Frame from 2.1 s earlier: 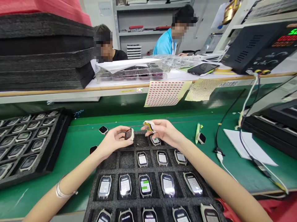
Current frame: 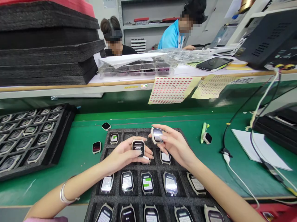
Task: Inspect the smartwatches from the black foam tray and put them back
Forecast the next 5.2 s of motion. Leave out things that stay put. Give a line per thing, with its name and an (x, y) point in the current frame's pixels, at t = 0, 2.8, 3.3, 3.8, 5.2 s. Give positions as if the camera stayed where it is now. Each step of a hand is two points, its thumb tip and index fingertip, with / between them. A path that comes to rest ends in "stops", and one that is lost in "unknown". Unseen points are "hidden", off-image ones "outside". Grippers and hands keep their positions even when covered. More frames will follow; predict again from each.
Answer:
silver smartwatch: (138, 148) hidden hidden (109, 144) (135, 146)
silver smartwatch: (157, 134) hidden hidden (158, 145) (161, 153)

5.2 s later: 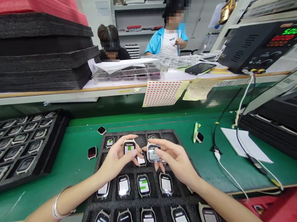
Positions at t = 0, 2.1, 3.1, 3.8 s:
silver smartwatch: (129, 148) (124, 142) stops
silver smartwatch: (154, 153) (138, 142) stops
silver smartwatch: (141, 160) hidden (143, 151) (143, 153)
silver smartwatch: hidden (154, 151) (159, 149) (161, 153)
right hand: (155, 150)/(148, 140) (175, 169)/(167, 153) (163, 144)/(159, 140) (164, 151)/(161, 143)

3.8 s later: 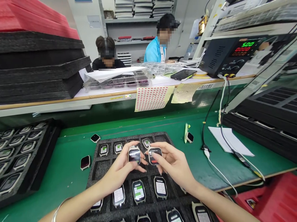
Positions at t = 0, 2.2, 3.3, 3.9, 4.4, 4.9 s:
silver smartwatch: (134, 156) hidden (131, 158) (130, 158) (133, 159) (137, 163)
silver smartwatch: (155, 155) (152, 151) (152, 155) (152, 156) (152, 156) (151, 161)
right hand: (153, 153)/(150, 145) (152, 157)/(150, 140) (155, 157)/(149, 143) (152, 163)/(148, 145) (152, 165)/(147, 145) (154, 169)/(147, 151)

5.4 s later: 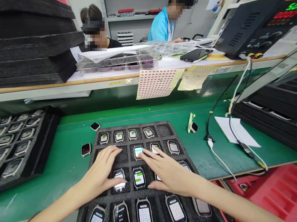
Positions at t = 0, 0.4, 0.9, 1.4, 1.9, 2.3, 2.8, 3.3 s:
silver smartwatch: (98, 185) (98, 185) (98, 185) (98, 185) (101, 164) (107, 154) (121, 137) (125, 138)
silver smartwatch: (173, 147) (173, 147) (173, 147) (173, 147) (171, 140) (170, 135) (178, 127) (150, 139)
black foam tray: (139, 173) (138, 172) (138, 158) stops
left hand: (122, 176)/(122, 150) (96, 180)/(93, 163) (102, 164)/(101, 153) (96, 171)/(102, 160) (102, 168)/(104, 160) (108, 162)/(112, 148) (129, 147)/(130, 126) (128, 145)/(130, 128)
right hand: (150, 189)/(140, 156) (167, 160)/(168, 138) (166, 140)/(169, 123) (144, 172)/(139, 143) (157, 147)/(152, 135) (169, 140)/(167, 133) (177, 133)/(170, 118) (150, 141)/(145, 124)

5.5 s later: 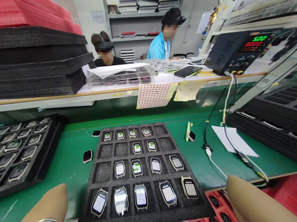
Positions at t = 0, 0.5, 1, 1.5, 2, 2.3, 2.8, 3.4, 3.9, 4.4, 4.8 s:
silver smartwatch: hidden hidden (108, 150) (131, 150) (130, 149) (129, 150) (128, 147) (121, 157) (105, 157) (103, 160) (103, 158)
silver smartwatch: hidden hidden (153, 145) (154, 147) (151, 148) (153, 151) (150, 151) (159, 142) (163, 144) (159, 138) (159, 138)

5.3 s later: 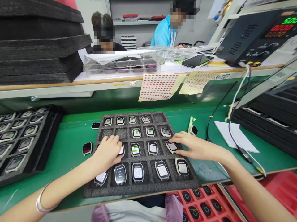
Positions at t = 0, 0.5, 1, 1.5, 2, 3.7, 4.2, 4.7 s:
silver smartwatch: (121, 150) (122, 151) (134, 139) (135, 147) (134, 150) hidden hidden hidden
silver smartwatch: (172, 146) (173, 146) (157, 138) (158, 137) (160, 142) hidden hidden (158, 144)
left hand: (120, 152)/(119, 149) (123, 155)/(124, 145) (138, 150)/(137, 131) (137, 160)/(142, 132) (138, 148)/(142, 136) unknown
right hand: (176, 152)/(168, 144) (174, 151)/(171, 141) (155, 146)/(154, 131) (159, 142)/(155, 126) (164, 138)/(155, 130) unknown

